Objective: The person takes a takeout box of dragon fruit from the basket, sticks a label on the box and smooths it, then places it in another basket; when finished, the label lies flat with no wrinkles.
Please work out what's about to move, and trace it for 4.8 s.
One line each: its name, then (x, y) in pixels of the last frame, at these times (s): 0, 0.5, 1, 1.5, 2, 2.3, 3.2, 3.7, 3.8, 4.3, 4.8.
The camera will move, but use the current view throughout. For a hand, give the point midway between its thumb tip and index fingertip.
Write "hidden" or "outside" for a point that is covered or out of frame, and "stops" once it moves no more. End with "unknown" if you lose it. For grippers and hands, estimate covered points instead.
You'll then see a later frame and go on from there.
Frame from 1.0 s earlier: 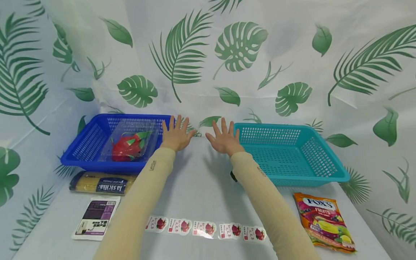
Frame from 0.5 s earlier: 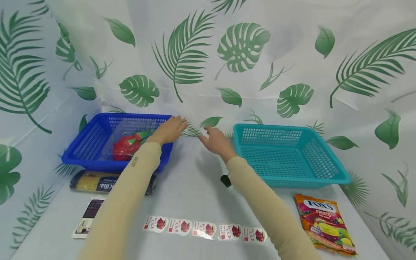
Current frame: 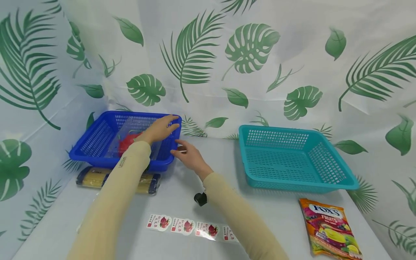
clear plastic box of dragon fruit: (133, 139) (133, 139) (133, 139) (133, 139) (140, 140) (145, 139) (144, 139) (148, 132) (148, 130) (156, 124) (170, 123)
left hand: (186, 121) (179, 124) (155, 123) (135, 130) (137, 130) (146, 129) (144, 131) (142, 121) (143, 119) (150, 113) (166, 112)
right hand: (181, 145) (179, 146) (179, 146) (179, 146) (179, 146) (178, 146) (178, 146) (179, 146) (181, 145) (194, 129) (196, 123)

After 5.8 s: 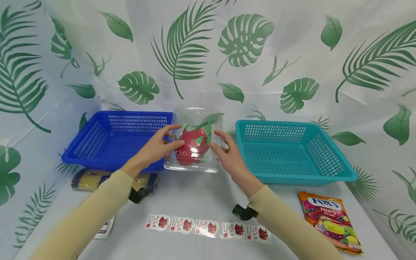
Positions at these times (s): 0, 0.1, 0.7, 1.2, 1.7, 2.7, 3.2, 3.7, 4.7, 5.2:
clear plastic box of dragon fruit: (194, 141) (196, 144) (205, 162) (205, 169) stops
left hand: (190, 134) (193, 137) (202, 157) (203, 163) (203, 162) (202, 159) (201, 160) (201, 160) (204, 197) (247, 231)
right hand: (220, 137) (222, 140) (230, 158) (229, 166) (229, 165) (232, 164) (238, 172) (254, 202) (272, 214) (269, 222)

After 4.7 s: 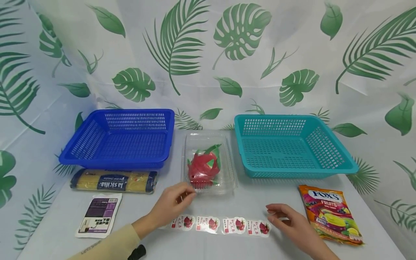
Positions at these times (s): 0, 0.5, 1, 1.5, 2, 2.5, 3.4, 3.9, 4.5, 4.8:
dragon fruit label sticker: (259, 227) (259, 227) (259, 227) (258, 228) (258, 228) (258, 228) (259, 224) (259, 226) (258, 203) (252, 187)
left hand: (203, 195) (248, 227) (255, 228) (255, 227) (255, 227) (254, 223) (256, 226) (259, 222) (258, 204) (255, 192)
right hand: (273, 210) (269, 217) (266, 221) (265, 223) (268, 226) (269, 225) (270, 220) (268, 218) (277, 193) (272, 194)

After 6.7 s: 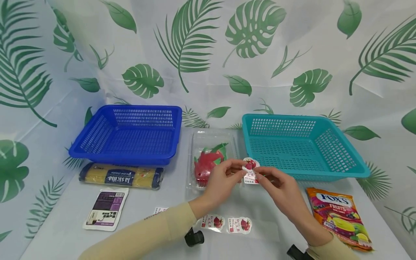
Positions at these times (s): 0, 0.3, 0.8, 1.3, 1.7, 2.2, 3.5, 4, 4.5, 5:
dragon fruit label sticker: (251, 171) (245, 166) (232, 157) (219, 153) (215, 153) stops
left hand: (254, 167) (248, 161) (235, 154) (224, 150) (220, 149) (218, 150) (219, 153) (220, 153) (221, 155) (222, 156)
right hand: (262, 172) (258, 165) (242, 159) (229, 153) (225, 152) (224, 153) stops

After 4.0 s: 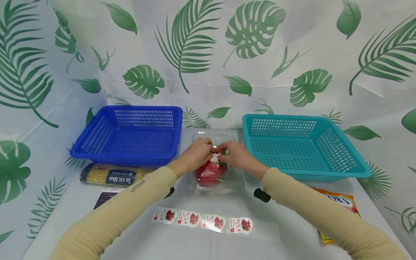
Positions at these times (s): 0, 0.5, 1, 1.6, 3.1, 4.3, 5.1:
right hand: (224, 155) (223, 154) (224, 156) (223, 155) (224, 158) (225, 157) (231, 159)

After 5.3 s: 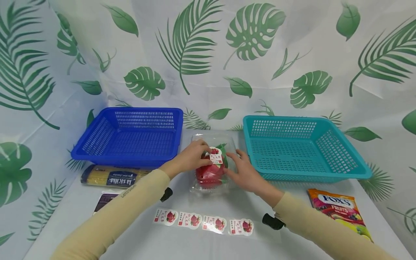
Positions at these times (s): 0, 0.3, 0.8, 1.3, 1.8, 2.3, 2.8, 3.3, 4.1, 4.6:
clear plastic box of dragon fruit: (212, 165) (211, 164) (214, 164) (212, 164) (211, 164) (210, 165) (211, 165) (212, 164) (211, 164) (216, 153)
dragon fruit label sticker: (215, 155) (215, 157) (216, 156) (215, 156) (215, 157) (212, 158) (214, 157) (214, 156) (212, 157) (218, 145)
left hand: (219, 158) (219, 158) (219, 163) (231, 224) (228, 225) (228, 225) (233, 222) (216, 170) (204, 165) (206, 154)
right hand: (232, 162) (235, 164) (235, 161) (235, 160) (234, 162) (232, 163) (235, 162) (234, 162) (233, 161) (240, 150)

